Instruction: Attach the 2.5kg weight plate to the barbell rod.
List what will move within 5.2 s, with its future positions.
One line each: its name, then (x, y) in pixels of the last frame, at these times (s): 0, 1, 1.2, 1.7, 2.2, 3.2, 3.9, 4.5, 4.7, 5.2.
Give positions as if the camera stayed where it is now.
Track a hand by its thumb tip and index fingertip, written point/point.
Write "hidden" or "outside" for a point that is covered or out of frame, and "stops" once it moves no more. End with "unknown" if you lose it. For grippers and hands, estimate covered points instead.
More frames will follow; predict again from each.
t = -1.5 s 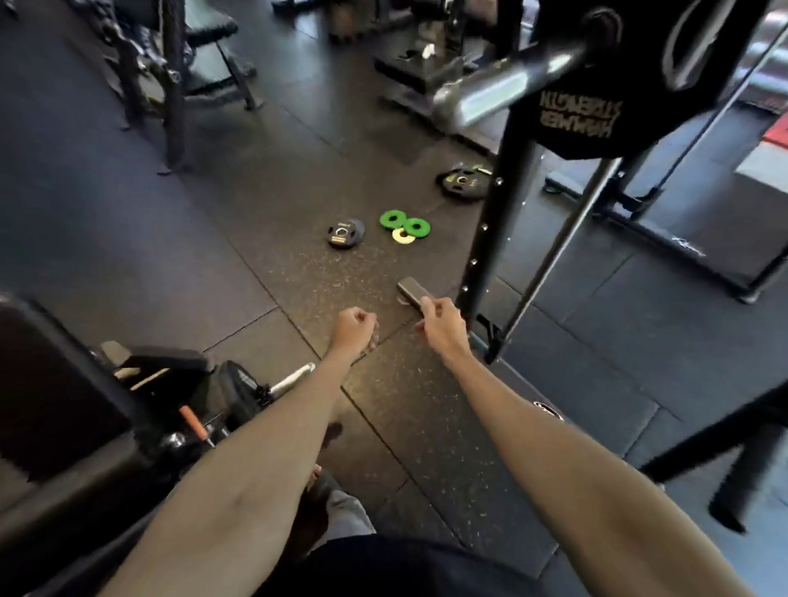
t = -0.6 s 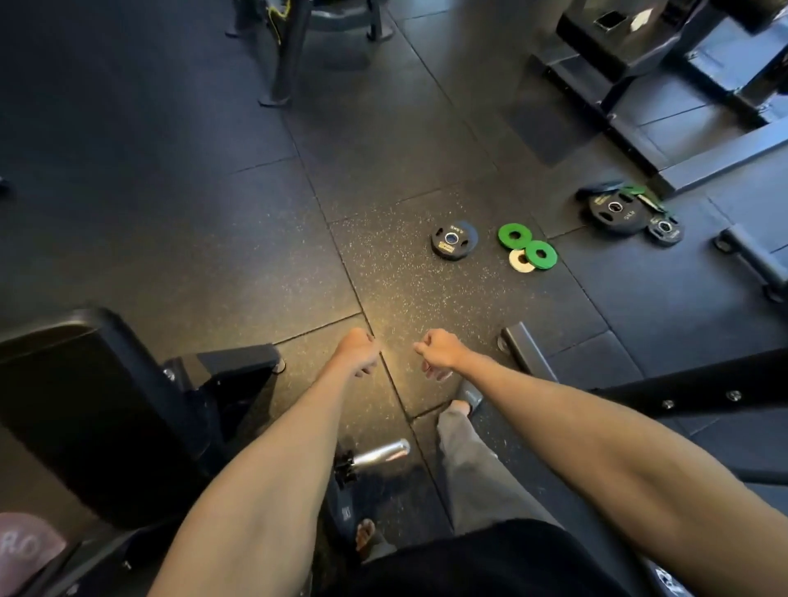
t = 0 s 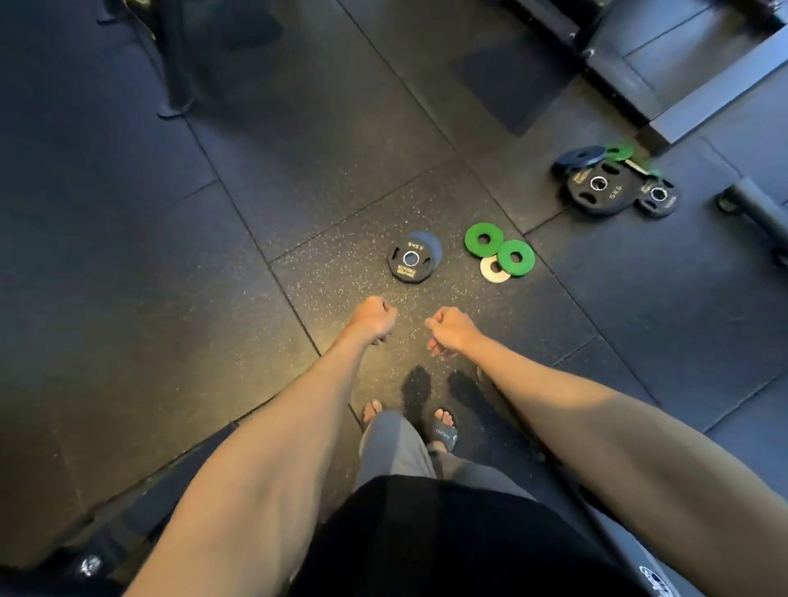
black 2.5kg Hammer Strength plate: (410, 260) (410, 260) (410, 260) (412, 260) (457, 219) (608, 375) outside outside outside outside
left hand: (391, 310)/(392, 317) (399, 236)/(399, 239) (399, 251)/(394, 256) (394, 257)/(391, 255) (440, 206)/(436, 200) (694, 337)/(668, 338) outside outside outside unknown
right hand: (428, 319)/(432, 335) (433, 253)/(427, 257) (429, 264)/(432, 269) (430, 267)/(435, 274) (468, 238)/(465, 248) (641, 468)/(608, 441) outside outside outside unknown

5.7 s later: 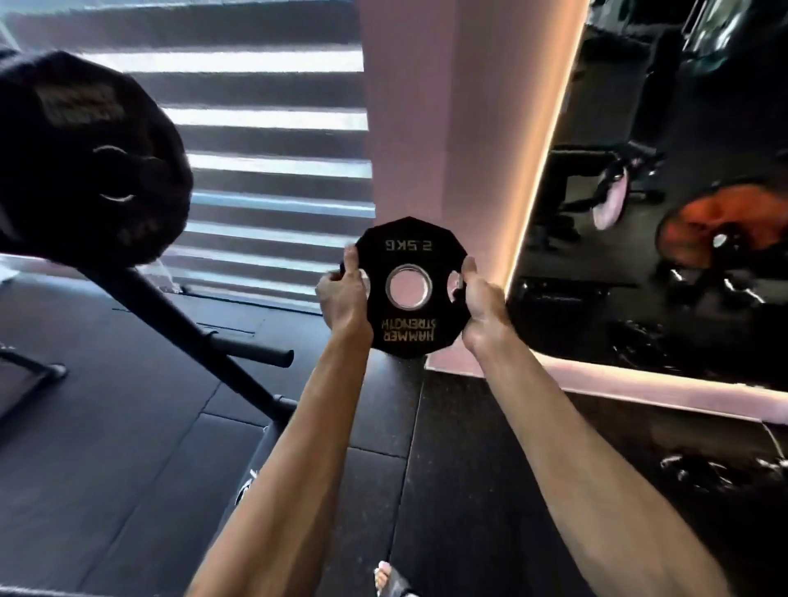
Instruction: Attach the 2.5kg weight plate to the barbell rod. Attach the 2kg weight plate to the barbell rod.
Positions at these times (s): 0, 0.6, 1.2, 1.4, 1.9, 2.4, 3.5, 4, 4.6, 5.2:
black 2.5kg Hammer Strength plate: (409, 287) (323, 175) (233, 153) (202, 161) (168, 167) (140, 169) hidden hidden hidden hidden
left hand: (350, 238)/(359, 272) (260, 136)/(270, 166) (176, 125)/(188, 161) (140, 131)/(164, 162) (83, 140)/(119, 176) (57, 161)/(63, 183) outside unknown
right hand: (465, 251)/(452, 266) (360, 145)/(354, 167) (244, 110)/(239, 138) (213, 110)/(196, 147) (187, 111)/(174, 149) (186, 128)/(174, 153) outside unknown

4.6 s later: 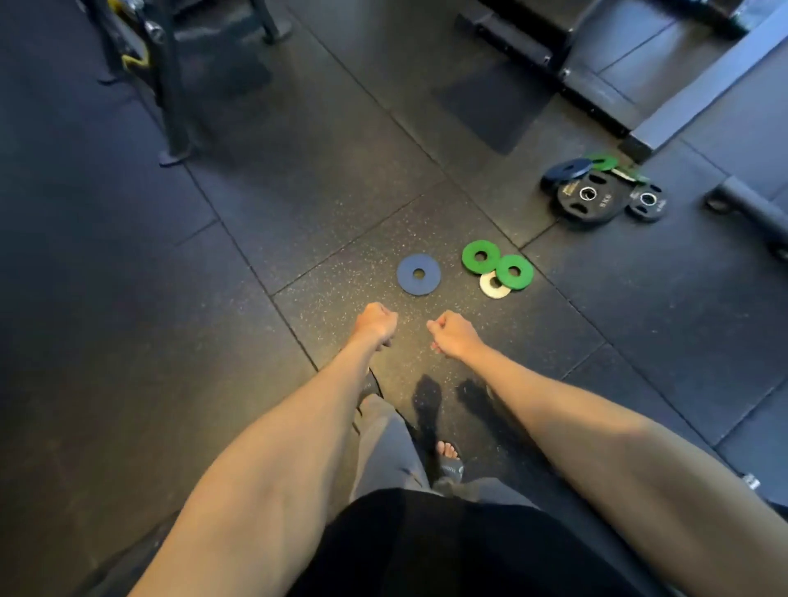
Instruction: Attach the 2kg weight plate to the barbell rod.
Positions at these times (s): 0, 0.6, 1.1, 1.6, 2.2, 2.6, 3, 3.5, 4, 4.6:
blue 2kg Rogue plate: (419, 275) (419, 275) (419, 275) (420, 273) (438, 270) (459, 237) (481, 271) (508, 504) outside outside
left hand: (392, 315)/(392, 320) (411, 212)/(410, 212) (415, 273)/(414, 270) (416, 296)/(430, 277) (427, 274)/(437, 270) (464, 234)/(462, 235) (488, 237)/(493, 248) (575, 513)/(546, 490) outside outside
right hand: (428, 324)/(435, 335) (438, 222)/(440, 234) (434, 277)/(431, 283) (434, 286)/(432, 293) (446, 269)/(441, 271) (477, 267)/(459, 277) (509, 310)/(488, 318) outside/(495, 571) outside outside

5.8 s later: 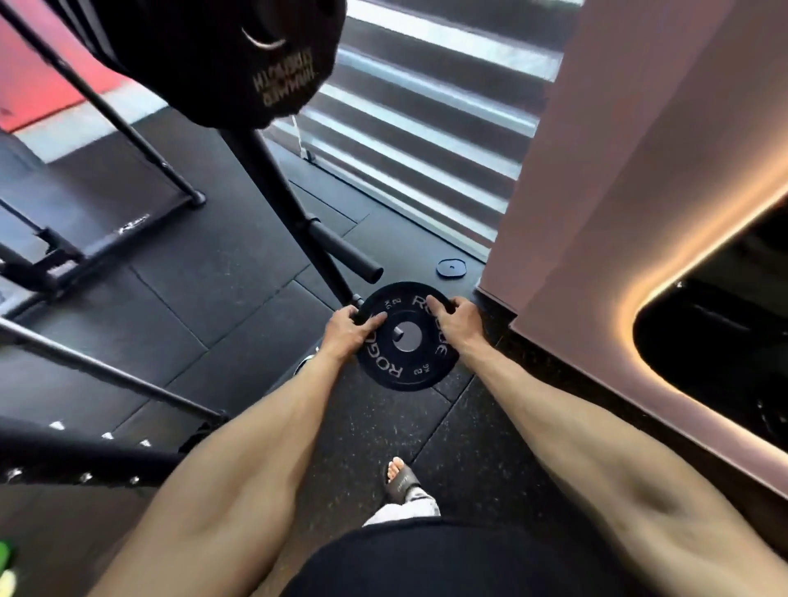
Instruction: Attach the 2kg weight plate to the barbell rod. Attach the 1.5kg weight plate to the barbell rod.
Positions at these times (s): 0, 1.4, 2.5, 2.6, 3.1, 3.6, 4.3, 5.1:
blue 2kg Rogue plate: (408, 336) (343, 233) (317, 218) (317, 218) hidden hidden hidden hidden
left hand: (389, 314)/(373, 320) (327, 246)/(312, 244) (276, 350)/(275, 365) (279, 406)/(283, 418) outside outside outside outside
right hand: (425, 295)/(438, 308) (355, 222)/(357, 213) (292, 294)/(295, 294) (283, 341)/(288, 340) outside outside outside outside

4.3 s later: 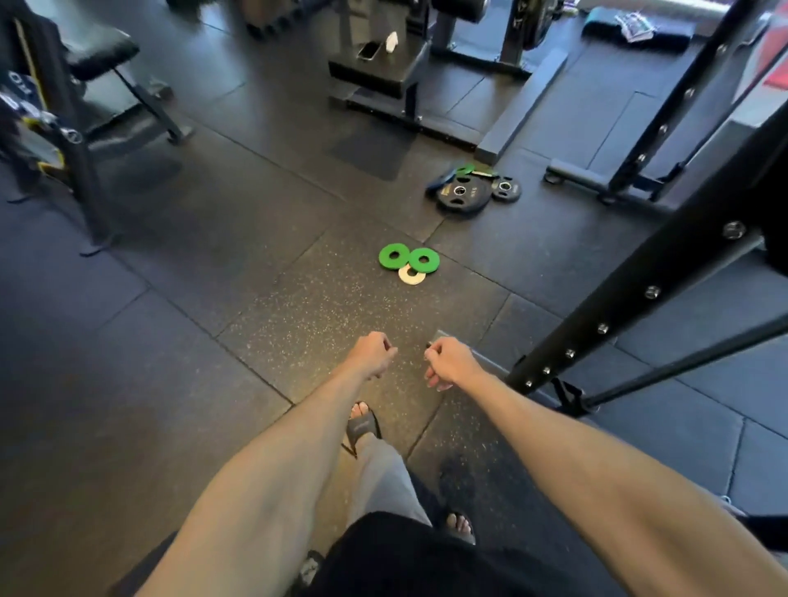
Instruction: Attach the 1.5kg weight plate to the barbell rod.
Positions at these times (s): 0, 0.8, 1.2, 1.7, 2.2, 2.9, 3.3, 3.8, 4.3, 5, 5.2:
green Rogue plate: (394, 256) (394, 256) (394, 256) (394, 256) (395, 254) (399, 241) (400, 243) (402, 218) (391, 191) (385, 257) (393, 312)
green Rogue plate: (424, 260) (424, 260) (424, 260) (424, 260) (424, 260) (424, 258) (425, 259) (408, 236) (395, 202) (358, 279) (360, 334)
left hand: (394, 348)/(390, 355) (351, 210)/(348, 215) (376, 201)/(373, 205) (388, 247)/(387, 249) (385, 265)/(396, 254) (396, 246)/(402, 238) (400, 247)/(404, 239) (397, 217)/(400, 222) (395, 190)/(395, 192) (383, 265)/(388, 265) (389, 322)/(396, 321)
right hand: (427, 351)/(425, 361) (379, 216)/(376, 227) (399, 203)/(397, 211) (398, 249)/(394, 253) (397, 264)/(397, 267) (410, 262)/(419, 260) (414, 262)/(421, 260) (411, 230)/(408, 237) (407, 200)/(397, 203) (355, 286)/(356, 287) (355, 346)/(357, 347)

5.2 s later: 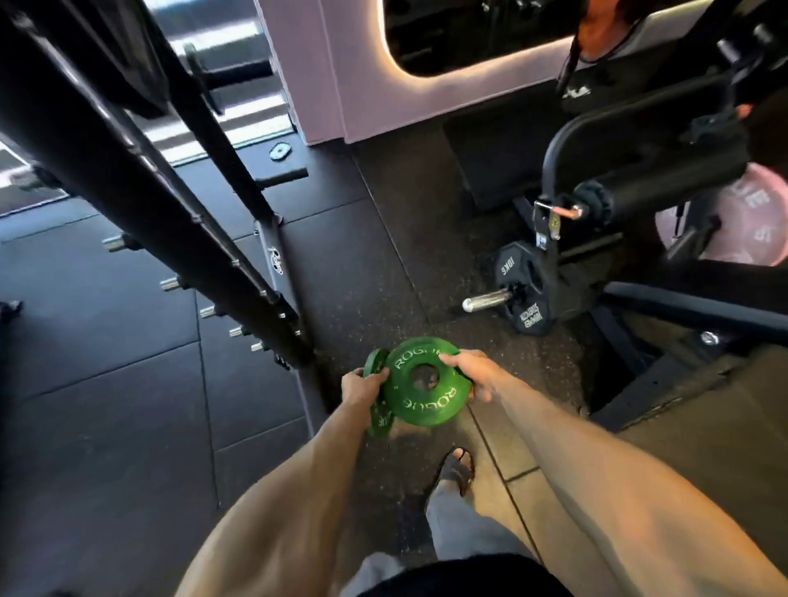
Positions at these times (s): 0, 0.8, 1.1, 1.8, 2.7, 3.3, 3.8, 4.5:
green Rogue plate: (378, 391) (372, 190) (364, 151) (350, 120) (301, 97) (295, 86) (277, 73) (270, 54)
green Rogue plate: (426, 380) (409, 177) (397, 141) (367, 89) (288, 61) (268, 51) (221, 59) (214, 45)
left hand: (391, 375)/(382, 377) (383, 180)/(377, 187) (372, 143)/(368, 147) (348, 101)/(340, 121) (288, 91)/(292, 96) (295, 79)/(296, 91) (280, 71)/(281, 76) (262, 45)/(259, 56)
right hand: (439, 362)/(436, 364) (421, 164)/(418, 168) (406, 127)/(406, 133) (363, 78)/(365, 83) (276, 55)/(271, 58) (260, 51)/(253, 54) (219, 57)/(213, 60) (262, 43)/(260, 47)

